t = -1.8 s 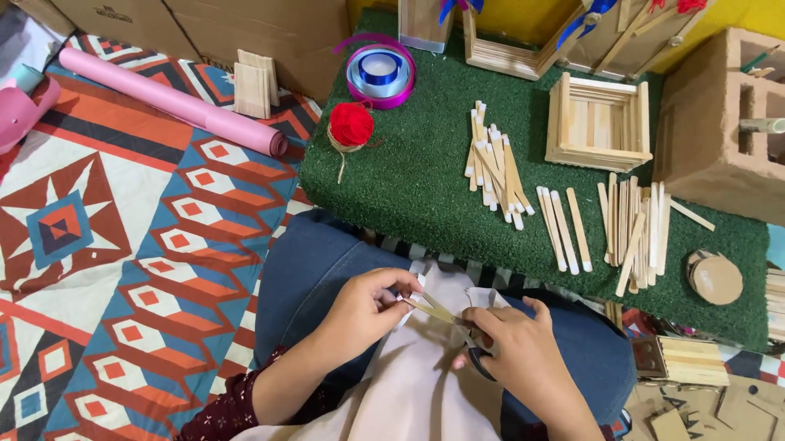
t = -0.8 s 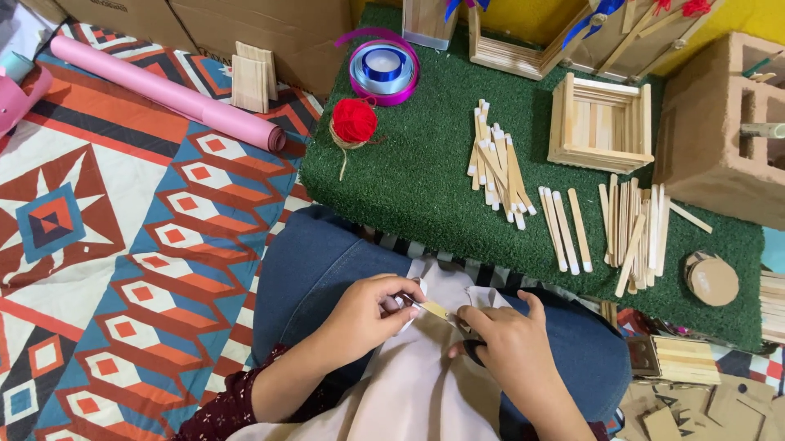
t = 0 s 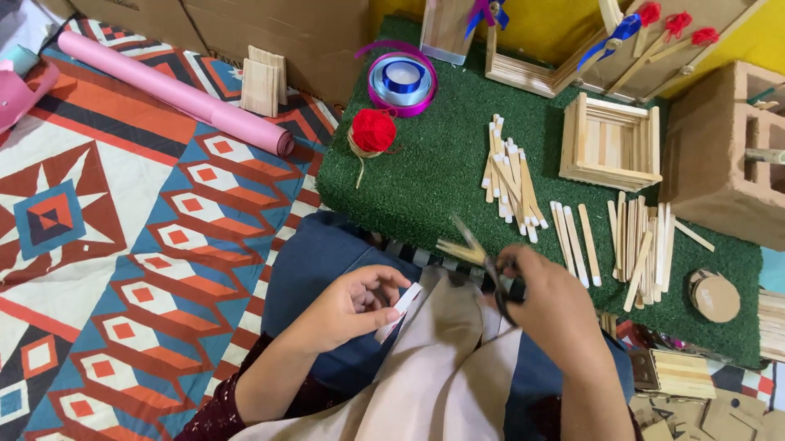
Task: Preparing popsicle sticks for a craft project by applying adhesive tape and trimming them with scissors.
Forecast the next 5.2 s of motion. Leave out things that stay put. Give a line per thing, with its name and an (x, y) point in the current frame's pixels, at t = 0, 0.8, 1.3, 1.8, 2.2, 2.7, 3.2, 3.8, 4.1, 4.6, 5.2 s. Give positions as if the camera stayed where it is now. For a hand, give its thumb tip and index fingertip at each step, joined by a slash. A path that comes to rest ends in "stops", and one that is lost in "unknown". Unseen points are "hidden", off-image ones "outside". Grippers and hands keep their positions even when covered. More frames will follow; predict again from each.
scissors with black handles: (486, 262) (432, 281) (446, 200) (456, 206) stops
roll of white tape: (397, 311) (367, 227) (360, 253) (413, 289) (425, 309) (431, 303) (448, 322) (456, 337) (460, 331) (451, 320) (451, 322)
left hand: (394, 320)/(405, 287) (392, 273)/(397, 268) (360, 269)/(373, 254) (398, 287)/(416, 266) (417, 300)/(435, 276) (431, 320)/(451, 292) (442, 336)/(460, 293) (450, 341)/(470, 292) (451, 339)/(466, 287) (446, 338)/(466, 312) (448, 332)/(469, 306)
right hand: (484, 301)/(505, 260) (462, 310)/(452, 258) (454, 235)/(470, 203) (438, 274)/(435, 257) (446, 286)/(448, 272) (463, 302)/(463, 292) (472, 304)/(476, 295) (480, 307)/(481, 296) (583, 272)/(588, 264) (587, 248)/(599, 244) (579, 247)/(575, 242)

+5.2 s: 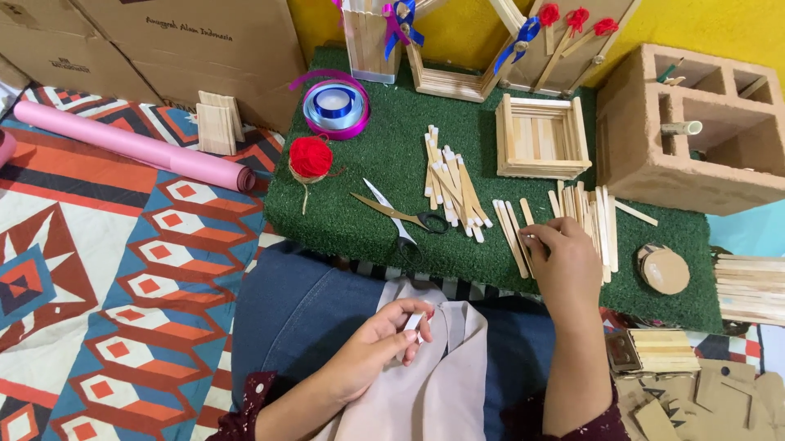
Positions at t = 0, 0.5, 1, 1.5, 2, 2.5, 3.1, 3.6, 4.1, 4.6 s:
roll of white tape: (413, 328) (411, 321) (414, 327) (393, 297) (364, 254) (369, 277) (362, 314) (360, 305) (385, 277) (386, 282)
wooden popsicle stick: (531, 228) (532, 228) (533, 235) (533, 235) (524, 224) (486, 315) (466, 336) (456, 335) (451, 333) (440, 333)
left hand: (411, 338)/(430, 310) (409, 321)/(415, 317) (403, 311)/(426, 307) (400, 325)/(419, 304) (410, 306)/(432, 269) (427, 303)/(459, 302) (437, 319)/(445, 326) (429, 333)/(447, 330) (417, 352)/(446, 327) (406, 359)/(439, 321)
right hand: (530, 240)/(525, 236) (542, 238)/(539, 241) (452, 330)/(450, 326) (549, 278)/(546, 268) (535, 248)/(538, 238) (523, 327)/(507, 316) (498, 348)/(481, 335) (455, 348)/(447, 327) (454, 348)/(452, 318) (448, 347)/(446, 329)

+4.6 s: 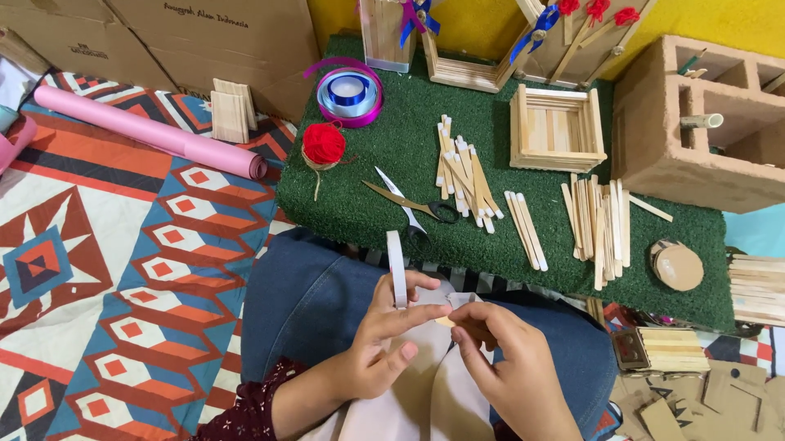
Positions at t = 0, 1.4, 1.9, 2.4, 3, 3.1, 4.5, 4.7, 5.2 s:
roll of white tape: (396, 269) (400, 272) (415, 287) (393, 285) (391, 282) (394, 283) (432, 320) (438, 324) (439, 332)
wooden popsicle stick: (449, 322) (454, 319) (514, 257) (546, 227) (551, 265) stops
left hand: (415, 345)/(448, 310) (406, 322)/(431, 308) (419, 324)/(415, 318) (391, 315)/(373, 312) (394, 301)/(403, 309) (398, 304)/(413, 309) (421, 323)/(462, 310) (418, 318)/(464, 311) (409, 306)/(464, 321)
right hand: (457, 337)/(456, 319) (465, 337)/(463, 319) (520, 267)/(523, 255) (539, 244)/(550, 223) (462, 346)/(454, 339) (466, 344)/(459, 335) (467, 321)/(471, 314) (473, 319)/(473, 312) (472, 326)/(467, 314)

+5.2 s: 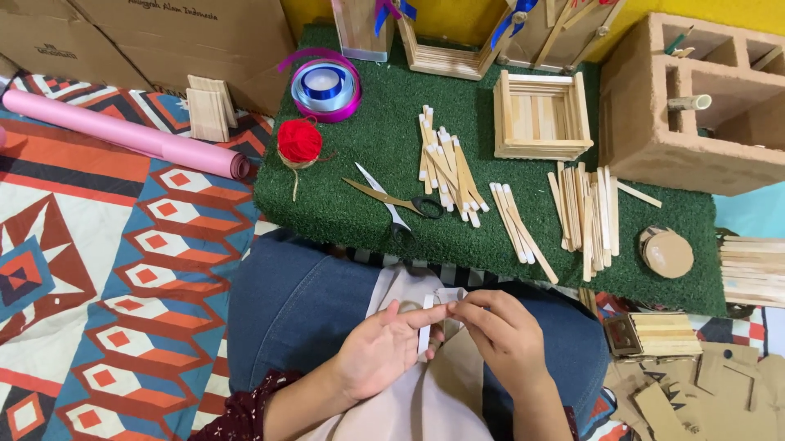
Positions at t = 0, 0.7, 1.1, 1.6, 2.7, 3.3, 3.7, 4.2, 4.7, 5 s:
roll of white tape: (427, 326) (424, 331) (424, 330) (425, 332) (424, 325) (424, 331) (423, 331) (427, 335) (387, 290) (393, 300)
left hand: (395, 301)/(453, 314) (397, 301)/(453, 316) (403, 302)/(458, 316) (399, 302)/(451, 317) (407, 320)/(443, 314) (410, 321)/(451, 313) (402, 319)/(448, 315) (404, 329)/(451, 329) (383, 317)/(368, 317) (394, 313)/(378, 318)
right hand: (460, 318)/(454, 307) (456, 330)/(451, 313) (458, 326)/(452, 311) (463, 320)/(452, 311) (457, 324)/(449, 308) (460, 323)/(455, 316) (451, 323)/(453, 315) (456, 322)/(455, 325) (569, 321)/(554, 342) (514, 333)/(510, 324)

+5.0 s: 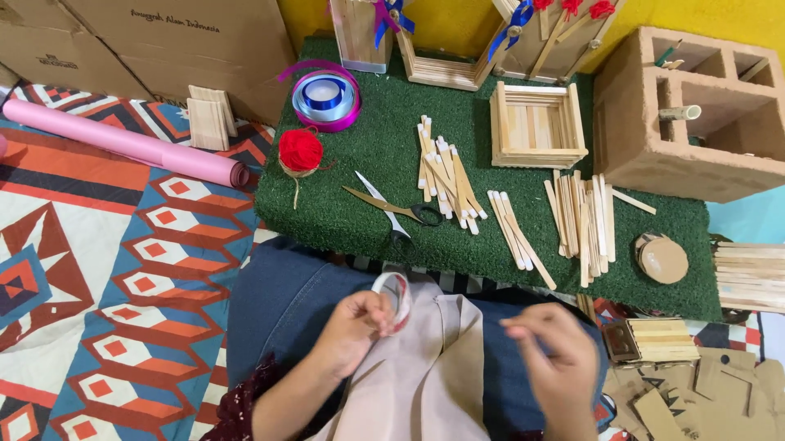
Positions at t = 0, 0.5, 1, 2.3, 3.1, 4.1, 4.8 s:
roll of white tape: (391, 303) (415, 315) (422, 322) (422, 334) (427, 334) (370, 300) (368, 301)
left hand: (392, 315)/(376, 321) (406, 314)/(443, 300) (411, 330)/(444, 317) (395, 329)/(452, 317) (419, 362)/(458, 323) (330, 299)/(358, 296) (328, 298)/(353, 291)
right hand: (511, 333)/(507, 324) (451, 319)/(453, 309) (454, 315)/(455, 308) (459, 323)/(455, 316) (466, 314)/(458, 314) (692, 226)/(688, 232) (701, 225)/(695, 219)

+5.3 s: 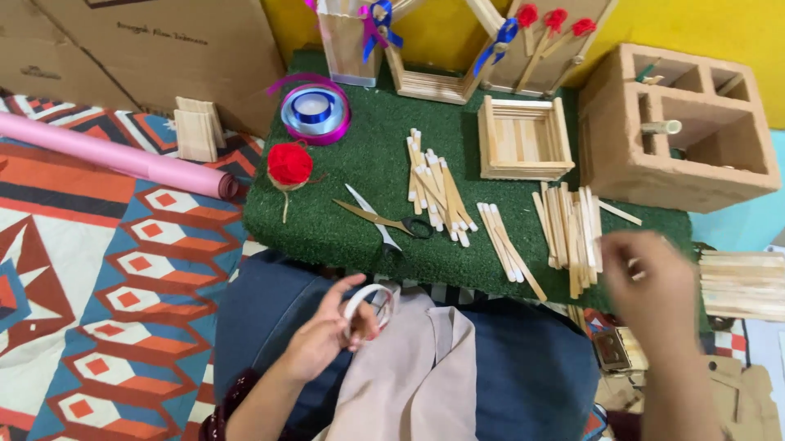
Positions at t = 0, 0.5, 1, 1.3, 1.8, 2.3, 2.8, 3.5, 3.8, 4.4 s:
scissors with black handles: (378, 220) (378, 220) (378, 220) (378, 220) (378, 220) (378, 220) (385, 219) (427, 268) (426, 332) (423, 340)
roll of white tape: (369, 311) (374, 303) (356, 307) (354, 307) (351, 307) (347, 300) (327, 283) (340, 312) (352, 323) (361, 327)
left hand: (344, 329)/(363, 277) (386, 354)/(384, 287) (387, 343)/(390, 293) (386, 342)/(387, 291) (384, 337)/(386, 287) (371, 334)/(379, 300) (339, 308)/(348, 297) (342, 307)/(353, 291) (353, 317)/(366, 298) (372, 338)/(387, 320)
right hand: (610, 252)/(605, 245) (391, 340)/(390, 314) (386, 332)/(391, 315) (387, 329)/(392, 313) (385, 324)/(389, 310) (386, 327)/(382, 315) (410, 257)/(413, 219) (457, 299)/(447, 263) (435, 366)/(427, 324) (420, 384)/(427, 344)

